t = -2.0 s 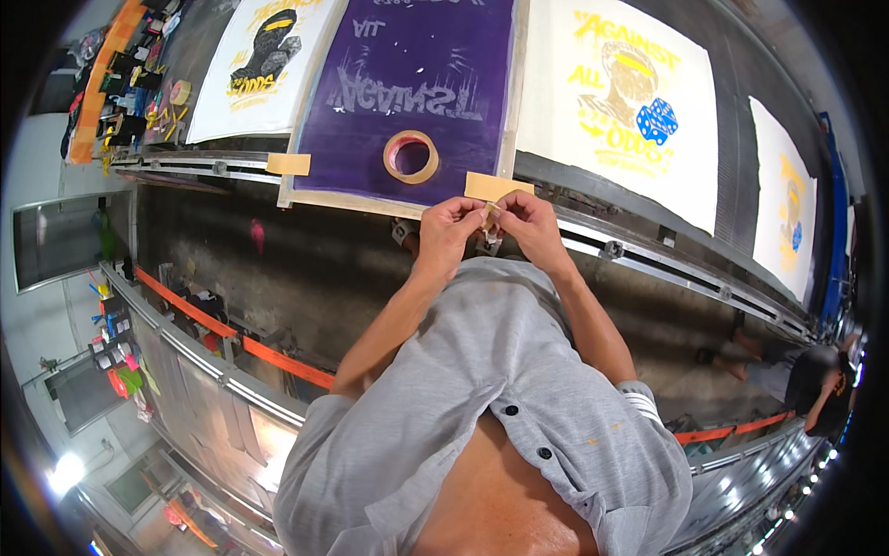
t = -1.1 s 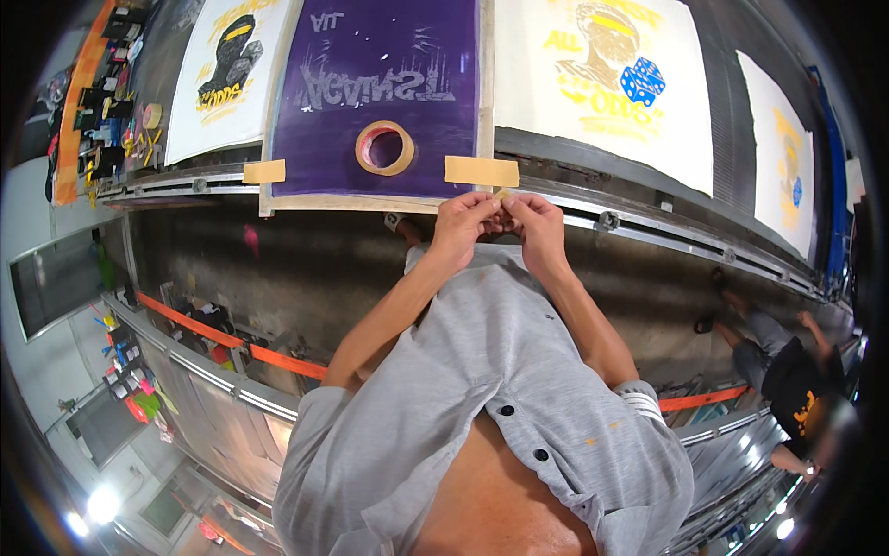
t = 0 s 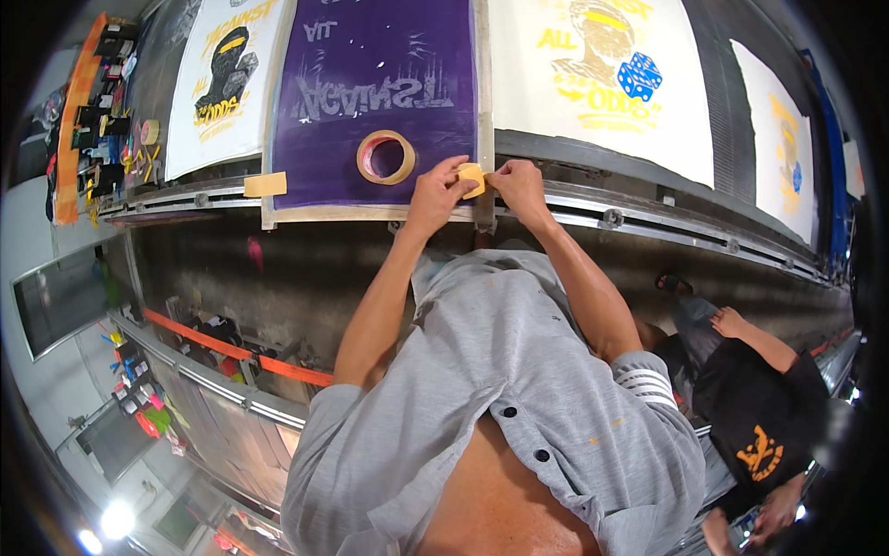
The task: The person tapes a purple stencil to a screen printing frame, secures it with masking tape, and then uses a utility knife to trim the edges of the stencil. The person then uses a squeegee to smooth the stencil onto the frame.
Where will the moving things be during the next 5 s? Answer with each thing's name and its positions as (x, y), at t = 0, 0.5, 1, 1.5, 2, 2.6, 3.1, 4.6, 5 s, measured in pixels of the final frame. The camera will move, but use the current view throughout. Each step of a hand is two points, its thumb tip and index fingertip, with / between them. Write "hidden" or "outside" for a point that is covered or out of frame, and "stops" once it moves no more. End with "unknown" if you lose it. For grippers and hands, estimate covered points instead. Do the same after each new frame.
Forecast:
roll of masking tape: (386, 157) (386, 157) (386, 157) (386, 157) (393, 155) (410, 154) (372, 173) (381, 167) (381, 167)
folded piece of masking tape: hidden hidden hidden hidden hidden hidden (332, 175) (282, 175) (292, 179)
left hand: (476, 182)/(465, 161) (517, 259)/(515, 201) (503, 236)/(478, 170) (503, 234)/(477, 165) (318, 167)/(324, 159) (398, 162)/(386, 152) (310, 165)/(312, 165) (274, 181)/(290, 158) (279, 182)/(297, 164)
right hand: (490, 174)/(497, 180) (498, 174)/(507, 189) (487, 171)/(493, 174) (484, 164)/(490, 177) (429, 163)/(417, 155) (408, 184)/(407, 180) (347, 163)/(378, 166) (286, 183)/(300, 181) (301, 176)/(316, 176)

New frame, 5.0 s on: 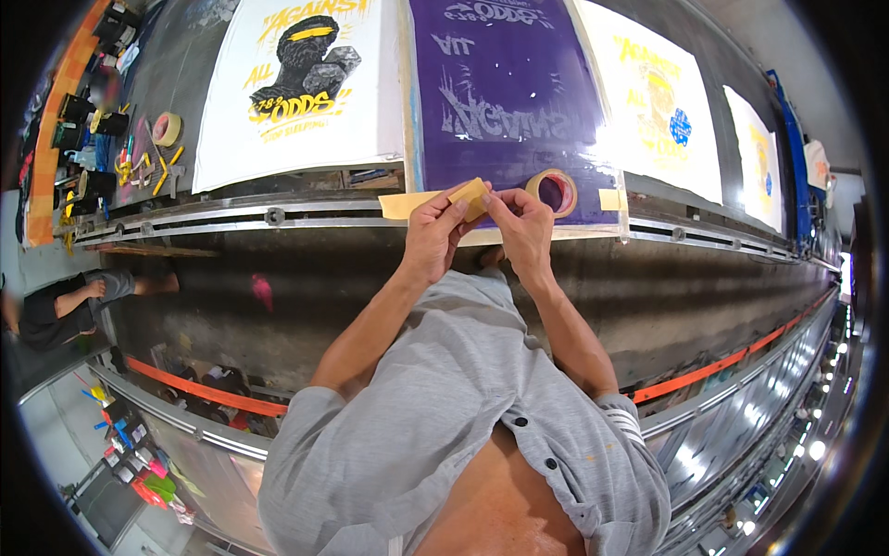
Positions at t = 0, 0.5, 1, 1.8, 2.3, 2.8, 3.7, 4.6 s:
strip of masking tape: (400, 206) (400, 206) (400, 206) (400, 206) (400, 206) (400, 206) (407, 206) (444, 202)
folded piece of masking tape: (469, 197) (501, 230) (466, 214) (487, 212) (482, 224) (477, 220) (376, 231) (424, 200)
left hand: (465, 198)/(478, 182) (491, 221)/(489, 188) (457, 218)/(462, 204) (475, 218)/(479, 215) (475, 213)/(486, 215) (470, 219)/(476, 220) (373, 234)/(375, 232) (421, 203)/(417, 200)
right hand: (490, 196)/(491, 198) (496, 201)/(500, 213) (484, 219)/(480, 210) (490, 215)/(492, 208) (502, 230)/(490, 220) (491, 223)/(491, 217) (394, 218)/(412, 206) (449, 199)/(451, 207)

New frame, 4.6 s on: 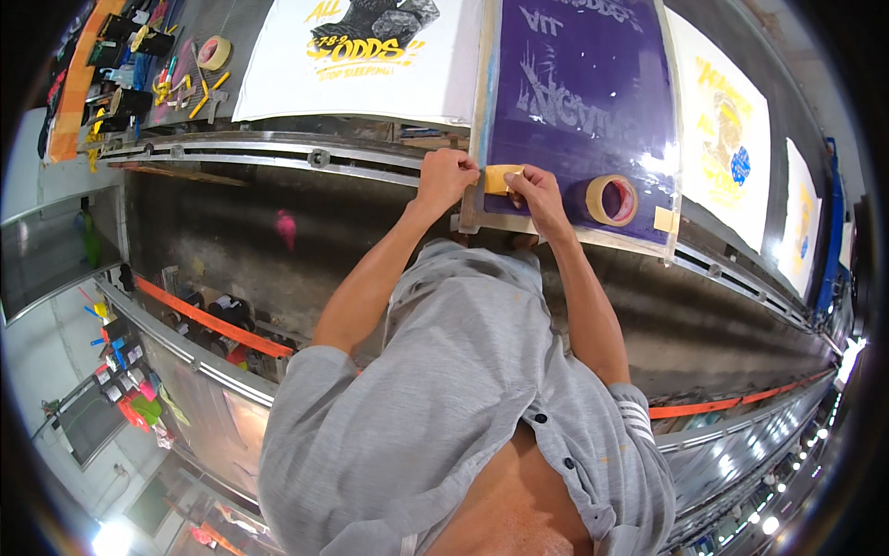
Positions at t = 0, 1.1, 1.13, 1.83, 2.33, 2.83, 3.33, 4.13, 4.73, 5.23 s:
roll of masking tape: (611, 200) (611, 200) (611, 200) (611, 200) (611, 200) (611, 200) (594, 201) (595, 215) (630, 182) (613, 203)
purple screen printing frame: (579, 83) (579, 83) (579, 83) (578, 80) (567, 79) stops
strip of masking tape: (503, 178) (480, 178) (477, 178) (470, 172) (458, 172) stops
strip of masking tape: hidden hidden hidden hidden hidden hidden hidden (532, 183) (470, 17) outside
left hand: (476, 173)/(472, 170) (457, 176)/(450, 180) (455, 176)/(448, 179) (443, 170)/(443, 158) (455, 164)/(450, 172) (445, 172)/(433, 174) (426, 164)/(421, 157) (506, 155)/(500, 152) (431, 21)/(423, 19) outside
right hand: (507, 175)/(507, 185) (554, 199)/(546, 192) (596, 198)/(586, 190) (680, 217)/(671, 227) (671, 217)/(659, 230) (644, 227)/(652, 219) (570, 218)/(578, 214) (564, 192)/(569, 202) (615, 183)/(618, 188) (573, 76)/(579, 83)

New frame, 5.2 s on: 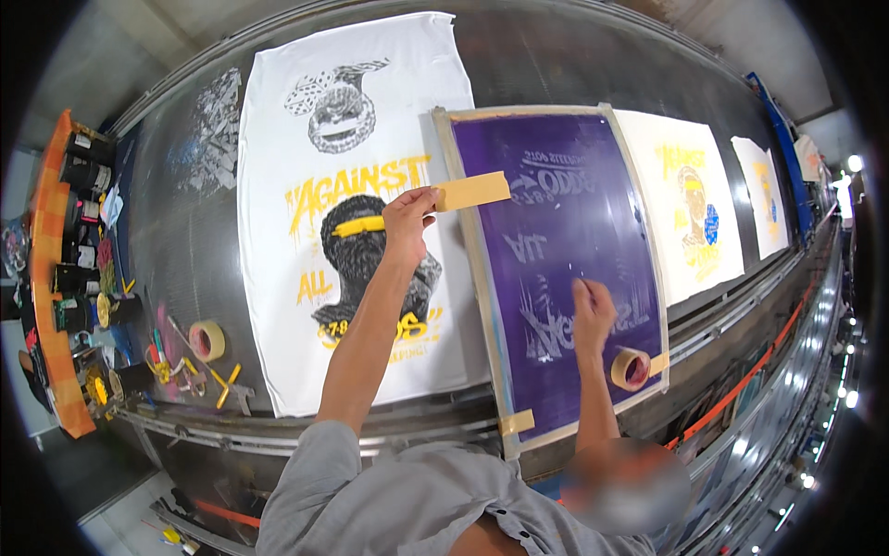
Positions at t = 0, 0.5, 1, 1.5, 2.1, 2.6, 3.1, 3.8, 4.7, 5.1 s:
roll of masking tape: (631, 368) (631, 368) (631, 368) (631, 361) (610, 401) (660, 404) (657, 329) (618, 352) (618, 352) (624, 341)
strip of masking tape: (471, 190) (453, 153) (440, 153) (452, 144) stops
strip of masking tape: hidden hidden hidden hidden hidden (657, 406) (661, 305) (616, 136) stops
left hand: (434, 192)/(432, 190) (422, 153)/(423, 154) (392, 141)/(379, 145) (315, 301)/(321, 300) (613, 404)/(610, 389) (640, 378)/(636, 376) (619, 299)/(612, 293) (591, 136)/(554, 119) (575, 157)/(558, 139) (544, 288)/(528, 284)
right hand: (579, 284)/(581, 280) (481, 145)/(485, 149) (475, 146)/(495, 147) (607, 358)/(619, 350) (596, 415)/(599, 415) (662, 401)/(655, 399) (653, 333)/(658, 341) (615, 135)/(611, 144) (632, 142)/(626, 144) (644, 366)/(641, 352)

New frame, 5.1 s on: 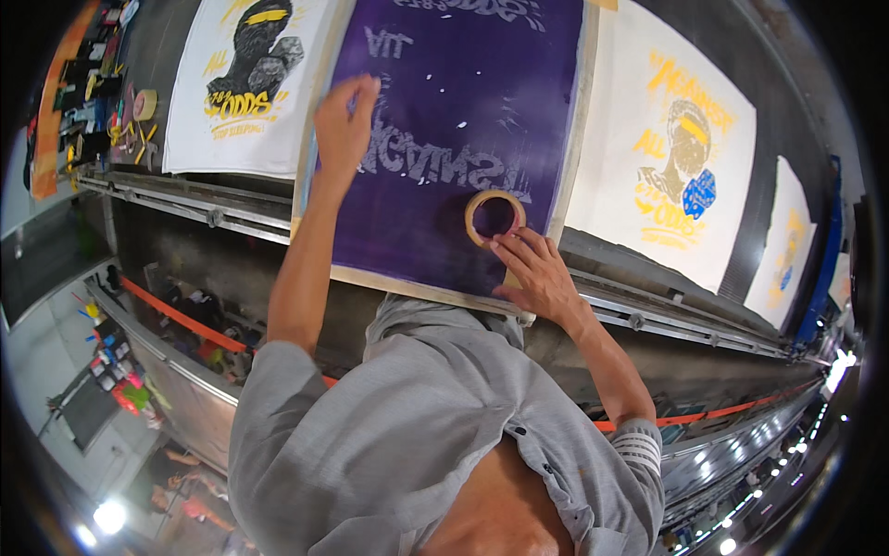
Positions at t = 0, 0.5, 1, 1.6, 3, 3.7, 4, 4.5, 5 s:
roll of masking tape: (495, 218) (474, 199) (488, 221) (513, 227) (472, 240) stops
folded piece of masking tape: hidden hidden (435, 207) hidden (466, 211) (460, 220) (508, 220) (503, 257) (524, 242)
left hand: (383, 82)/(376, 79) (455, 221)/(440, 196) (388, 199)/(386, 191) (456, 247)/(477, 196) (449, 213)/(466, 186) (460, 222)/(463, 202) (487, 221)/(497, 207) (502, 247)/(514, 250) (510, 238)/(516, 236)
right hand: (510, 270)/(509, 244) (476, 232)/(478, 219) (487, 188)/(496, 202) (471, 247)/(473, 242) (484, 216)/(492, 216) (478, 213)/(478, 219) (516, 240)/(521, 225) (536, 266)/(519, 269) (537, 243)/(536, 233)

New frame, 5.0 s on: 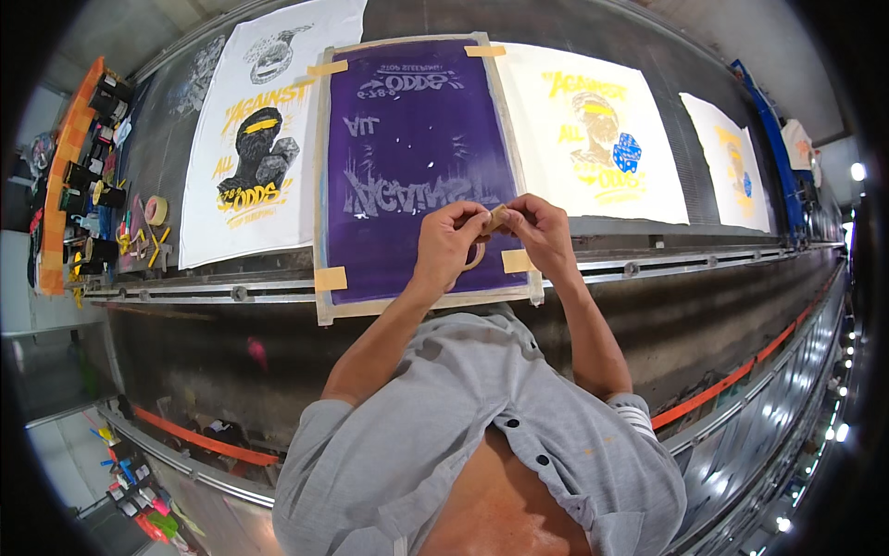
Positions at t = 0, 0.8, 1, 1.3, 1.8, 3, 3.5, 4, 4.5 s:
purple screen printing frame: (415, 156) (415, 156) (415, 156) (415, 156) (415, 156) (415, 156) (415, 156) (401, 158) (400, 146)
folded piece of masking tape: (497, 218) (502, 221) (496, 218) (496, 218) (494, 149) (480, 65) hidden hidden hidden
left hand: (485, 216)/(490, 215) (494, 215)/(501, 213) (488, 222)/(493, 220) (488, 216)/(495, 218) (488, 152)/(492, 150) (466, 52)/(468, 57) (508, 82)/(487, 59) (459, 42)/(438, 50) (459, 33)/(438, 38)
right hand: (507, 216)/(504, 212) (517, 220)/(507, 211) (503, 221)/(505, 222) (510, 225)/(503, 216) (502, 149)/(501, 147) (481, 63)/(487, 69) (494, 55)/(490, 69) (490, 68)/(490, 74) (471, 50)/(479, 64)

